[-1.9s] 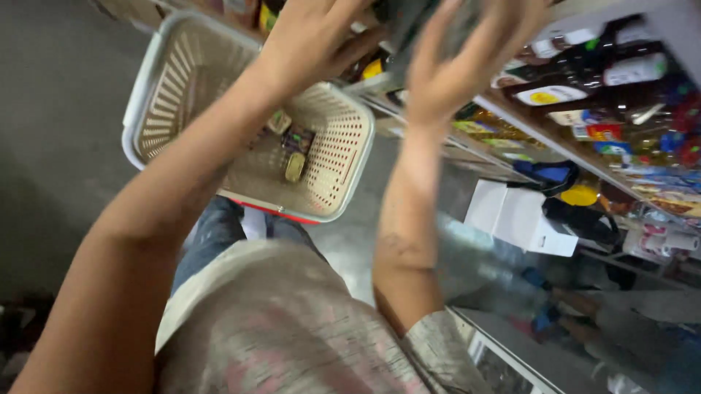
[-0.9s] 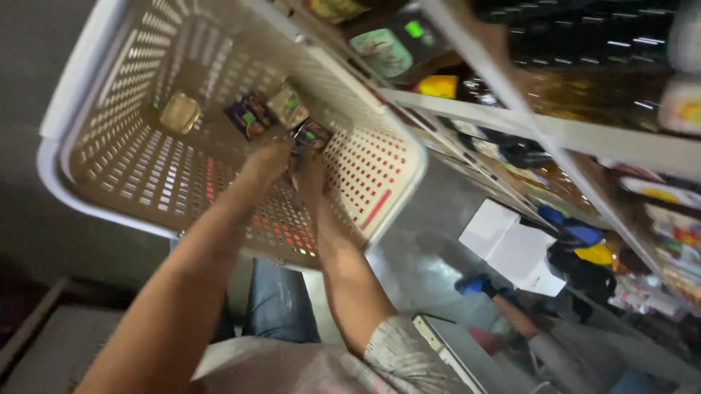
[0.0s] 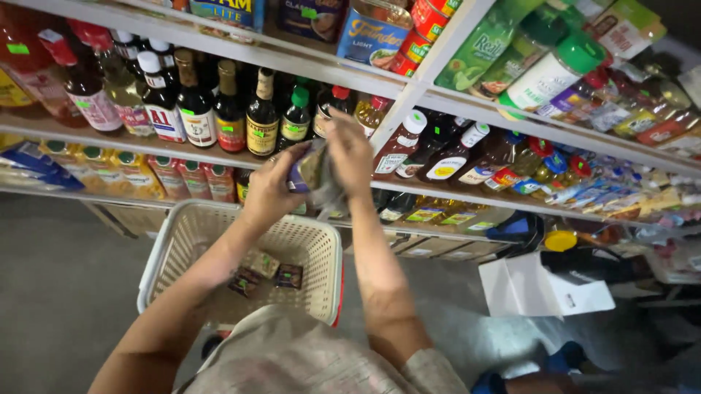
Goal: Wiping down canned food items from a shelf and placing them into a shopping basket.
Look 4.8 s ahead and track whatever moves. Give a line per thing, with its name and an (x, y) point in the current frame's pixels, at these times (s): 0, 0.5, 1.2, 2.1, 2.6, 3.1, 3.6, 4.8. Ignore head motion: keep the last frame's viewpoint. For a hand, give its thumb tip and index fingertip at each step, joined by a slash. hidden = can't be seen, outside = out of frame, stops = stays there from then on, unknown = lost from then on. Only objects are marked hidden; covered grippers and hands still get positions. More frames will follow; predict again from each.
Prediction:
dark blue Founders meat can: (306, 171) (299, 138) (290, 164) (260, 189) (282, 155) (285, 162) (296, 155) (324, 147)
gray cleaning cloth: (328, 184) (322, 173) (294, 223) (281, 198) (308, 205) (304, 142) (316, 139) (358, 160)
left hand: (313, 193)/(308, 152) (295, 135)/(283, 117) (296, 156)/(282, 120) (260, 155)/(272, 119) (306, 173)/(224, 98) (301, 166)/(283, 139) (275, 121)/(282, 126) (341, 168)/(310, 126)
right hand: (324, 126)/(318, 124) (335, 113)/(331, 117) (306, 200)/(310, 153) (287, 166)/(293, 119) (322, 182)/(319, 158) (280, 181)/(280, 162) (288, 175)/(282, 151) (359, 145)/(370, 134)

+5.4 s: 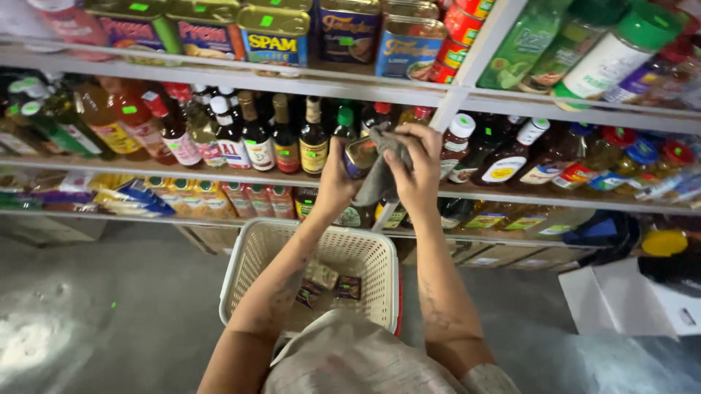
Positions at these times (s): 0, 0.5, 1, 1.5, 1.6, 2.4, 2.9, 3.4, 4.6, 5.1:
dark blue Founders meat can: (361, 156) (357, 137) (359, 146) (368, 159) (362, 159) (362, 133) (362, 148) (353, 146) (350, 148) (353, 155)
gray cleaning cloth: (383, 166) (378, 151) (391, 173) (390, 180) (382, 136) (382, 154) (400, 150) (376, 171) (355, 190) (356, 215)
left hand: (375, 180)/(356, 143) (334, 126)/(327, 128) (372, 152)/(345, 130) (370, 181)/(365, 142) (365, 179)/(364, 140) (321, 128)/(350, 114) (380, 161)/(350, 132) (351, 118)/(326, 121) (338, 149)/(361, 120) (328, 148)/(355, 120)
right hand: (384, 148)/(386, 141) (344, 183)/(342, 155) (402, 159)/(413, 143) (385, 144)/(381, 137) (364, 160)/(359, 150) (358, 174)/(373, 144) (418, 134)/(406, 119) (353, 159)/(392, 132) (347, 192)/(349, 157) (368, 178)/(372, 143)

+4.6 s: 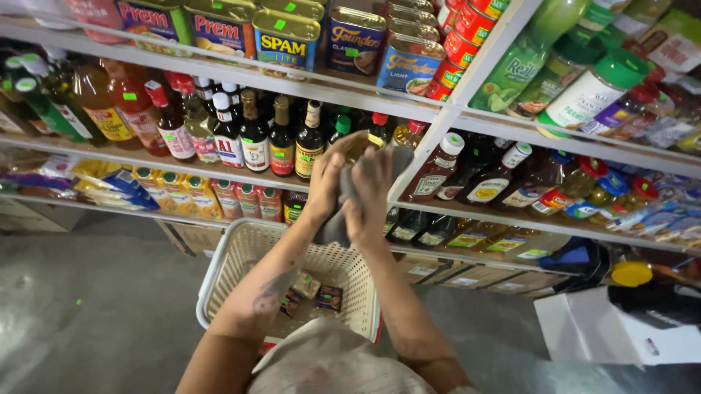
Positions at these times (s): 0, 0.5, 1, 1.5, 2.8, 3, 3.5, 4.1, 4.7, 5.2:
dark blue Founders meat can: (350, 156) (353, 163) (364, 184) (349, 168) (355, 176) (353, 173) (357, 168) (357, 164) (360, 77) (350, 57)
gray cleaning cloth: (353, 197) (351, 221) (387, 216) (364, 225) (384, 163) (385, 167) (389, 179) (387, 191) (379, 133) (370, 93)
left hand: (339, 155)/(363, 131) (330, 154)/(356, 131) (355, 181)/(367, 153) (309, 147)/(345, 130) (369, 196)/(352, 157) (370, 192)/(352, 157) (338, 147)/(359, 156) (359, 162)/(343, 149) (358, 94)/(329, 50) (346, 74)/(318, 31)
right hand: (344, 198)/(350, 164) (366, 187)/(372, 154) (399, 160)/(391, 129) (360, 178)/(375, 146) (357, 177)/(358, 158) (380, 161)/(383, 148) (369, 185)/(389, 155) (398, 167)/(399, 152) (367, 89)/(396, 67) (358, 87)/(384, 70)

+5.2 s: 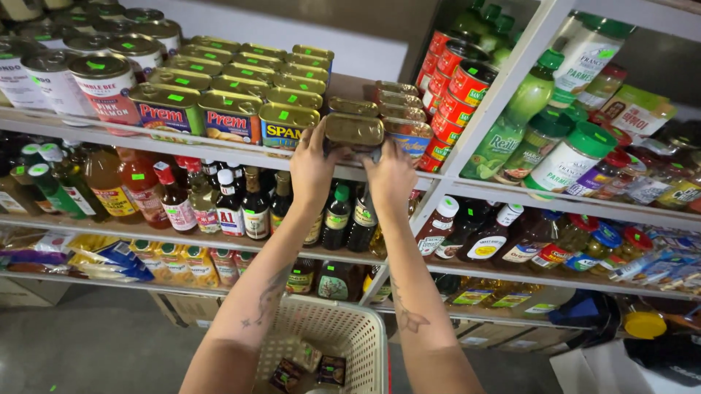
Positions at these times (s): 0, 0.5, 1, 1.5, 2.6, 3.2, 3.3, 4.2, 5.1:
dark blue Founders meat can: (354, 136) (353, 136) (352, 135) (352, 133) (352, 132) (348, 127) (348, 126) stops
gray cleaning cloth: (372, 164) (373, 161) (371, 162) (369, 162) (365, 166) (360, 159) (359, 158) (359, 162) (362, 181)
left hand: (351, 152)/(326, 117) (343, 153)/(326, 124) (341, 145)/(330, 144) (338, 145)/(332, 146) (348, 146)/(333, 115) (352, 149)/(337, 153) (351, 150)/(337, 154) (345, 146)/(334, 153) (341, 142)/(333, 150)
right hand: (360, 159)/(384, 144) (362, 157)/(379, 152) (363, 156)/(375, 155) (363, 155)/(374, 157) (360, 159)/(371, 125) (360, 156)/(368, 120) (360, 157)/(367, 118) (358, 158)/(355, 139) (354, 159)/(352, 136)

